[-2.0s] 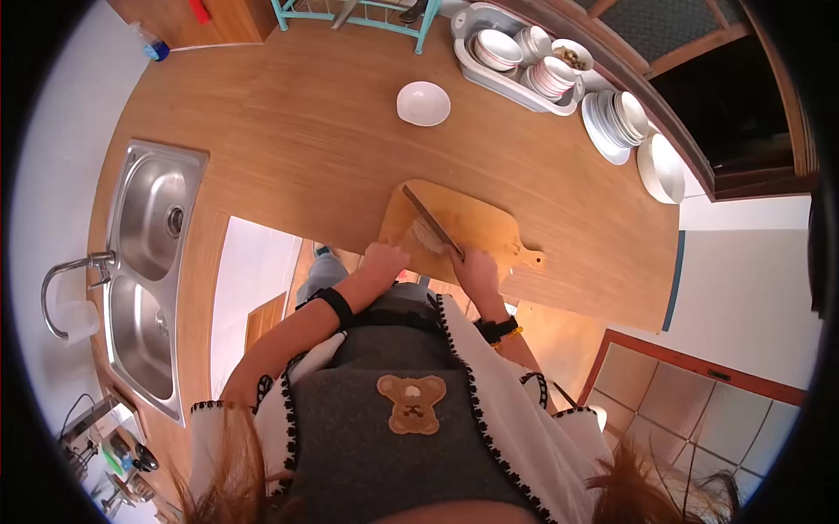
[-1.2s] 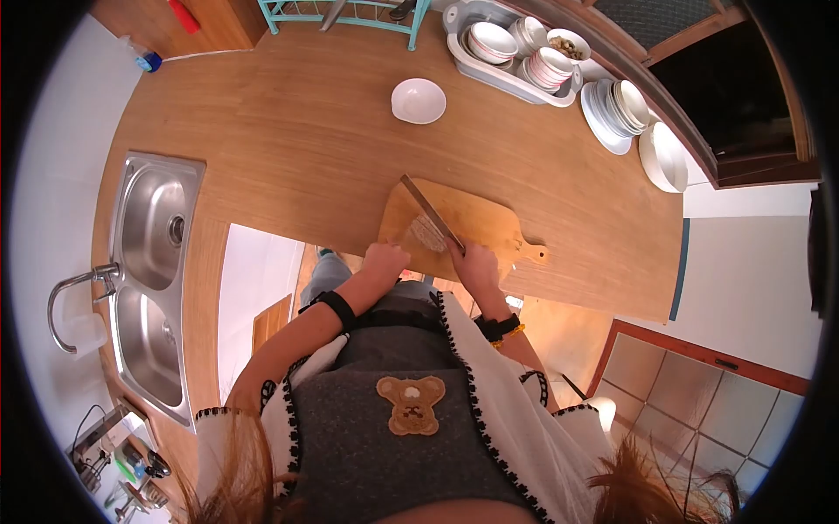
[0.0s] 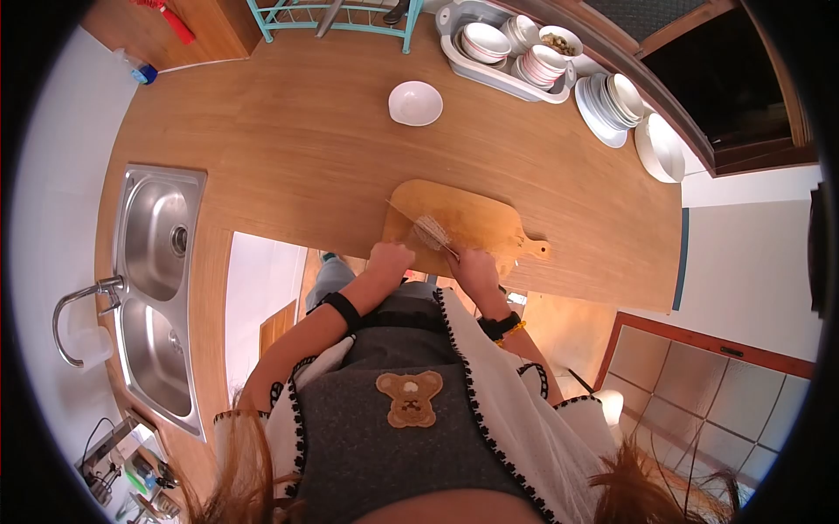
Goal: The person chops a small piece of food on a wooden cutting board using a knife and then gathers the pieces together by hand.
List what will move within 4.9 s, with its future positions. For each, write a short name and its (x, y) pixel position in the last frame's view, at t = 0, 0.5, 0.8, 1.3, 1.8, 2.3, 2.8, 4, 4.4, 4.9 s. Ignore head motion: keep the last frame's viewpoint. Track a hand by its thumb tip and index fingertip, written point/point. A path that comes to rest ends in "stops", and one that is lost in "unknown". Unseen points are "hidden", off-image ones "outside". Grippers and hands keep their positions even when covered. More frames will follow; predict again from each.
kitchen cleaver with black handle: (427, 231) (433, 227) (435, 220) (430, 232) (431, 236) (427, 240) (472, 261) (416, 210) (439, 224) (418, 238)
left hand: (400, 265)/(401, 265) (399, 267)/(401, 267) (398, 266)/(399, 266) (399, 265)/(397, 267) (395, 268)/(394, 271) (390, 250)/(388, 248) (407, 201)/(412, 174) (386, 225)/(378, 225) (391, 241)/(394, 226) (390, 266)/(386, 260)
right hand: (446, 251)/(452, 251) (448, 246)/(455, 246) (450, 241)/(457, 242) (447, 249)/(452, 247) (448, 256)/(452, 254) (441, 263)/(446, 264) (452, 280)/(443, 290) (402, 240)/(407, 243) (425, 251)/(433, 249) (428, 263)/(432, 263)

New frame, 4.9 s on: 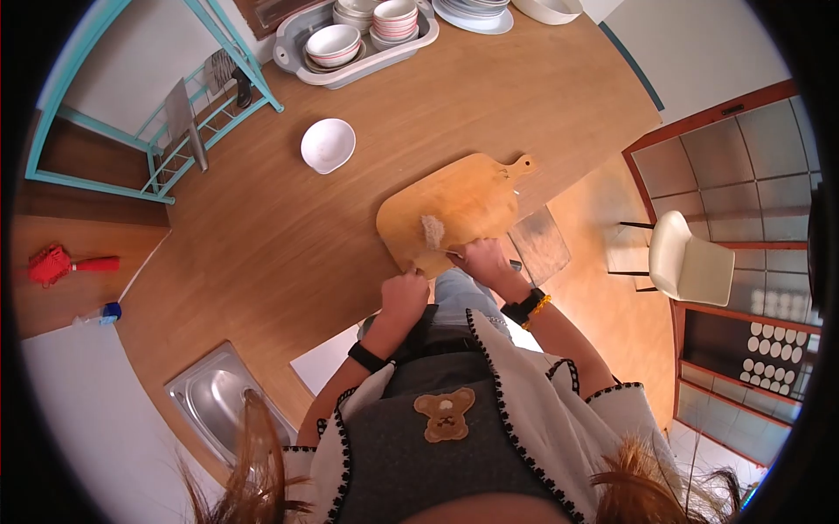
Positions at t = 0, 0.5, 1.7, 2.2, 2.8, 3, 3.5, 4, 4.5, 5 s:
kitchen cleaver with black handle: (426, 245) (424, 215) (426, 210) (429, 208) (442, 195) (435, 204) (432, 207) (430, 208) (423, 218) (425, 224)
left hand: (425, 285)/(417, 283) (424, 279)/(420, 264) (428, 281)/(421, 273) (427, 279)/(423, 276) (429, 277)/(426, 279) (427, 277)/(424, 280) (426, 281)/(422, 277) stops
right hand: (451, 258)/(453, 253) (446, 239)/(451, 240) (446, 236)/(457, 238) (449, 233)/(460, 238) (460, 220)/(469, 224) (455, 230)/(465, 232) (453, 231)/(464, 233) (452, 233)/(463, 235) (450, 237)/(460, 240) (448, 240)/(457, 242)

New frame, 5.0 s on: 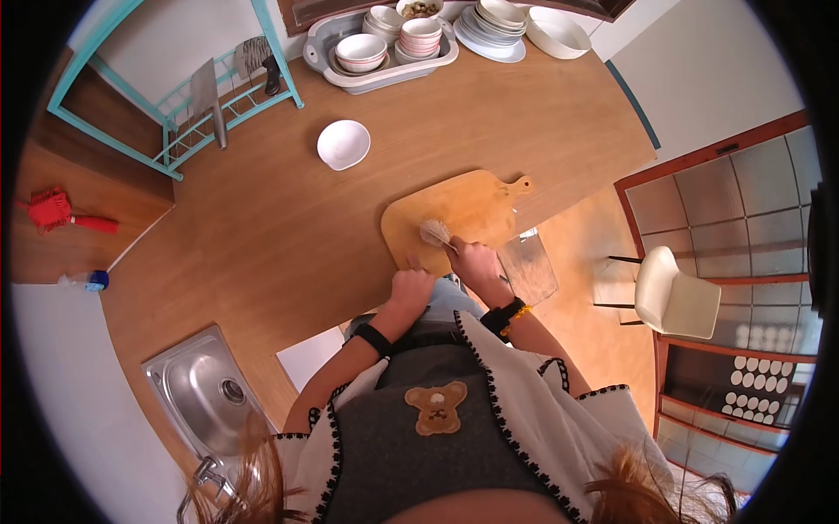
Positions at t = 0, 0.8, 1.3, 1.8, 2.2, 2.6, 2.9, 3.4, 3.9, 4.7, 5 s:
kitchen cleaver with black handle: (427, 229) (419, 240) (423, 231) (430, 218) (437, 218) (443, 216) (434, 220) (431, 225) (429, 228) stops

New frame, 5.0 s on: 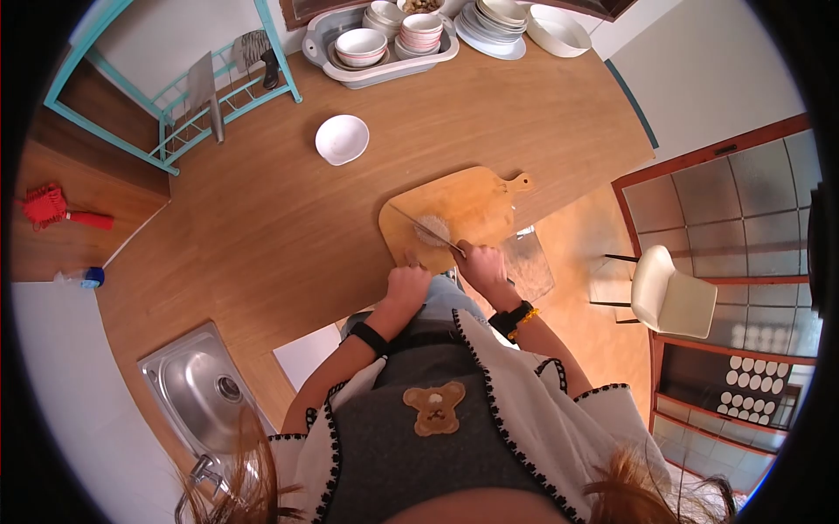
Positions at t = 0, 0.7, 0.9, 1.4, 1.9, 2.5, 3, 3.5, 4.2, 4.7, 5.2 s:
kitchen cleaver with black handle: (427, 229) (422, 245) (423, 245) (430, 234) (436, 225) (442, 225) (444, 220) (447, 214) (435, 198) (439, 229) (437, 230)
left hand: (419, 282)/(415, 272) (421, 286)/(417, 278) (420, 287)/(416, 279) (421, 285)/(416, 278) (421, 281)/(416, 279) (423, 283)/(417, 282) (423, 281)/(419, 281) (433, 278)/(428, 274) (445, 284)/(430, 277) (444, 284)/(437, 287) (449, 282)/(443, 283)
right hand: (452, 248)/(462, 252) (449, 263)/(456, 262) (450, 264)/(457, 263) (454, 254)/(463, 256) (458, 249)/(466, 253) (462, 249)/(472, 253) (464, 245)/(474, 250) (472, 235)/(473, 231) (464, 207)/(469, 204) (466, 202)/(464, 202) (456, 226)/(461, 217)

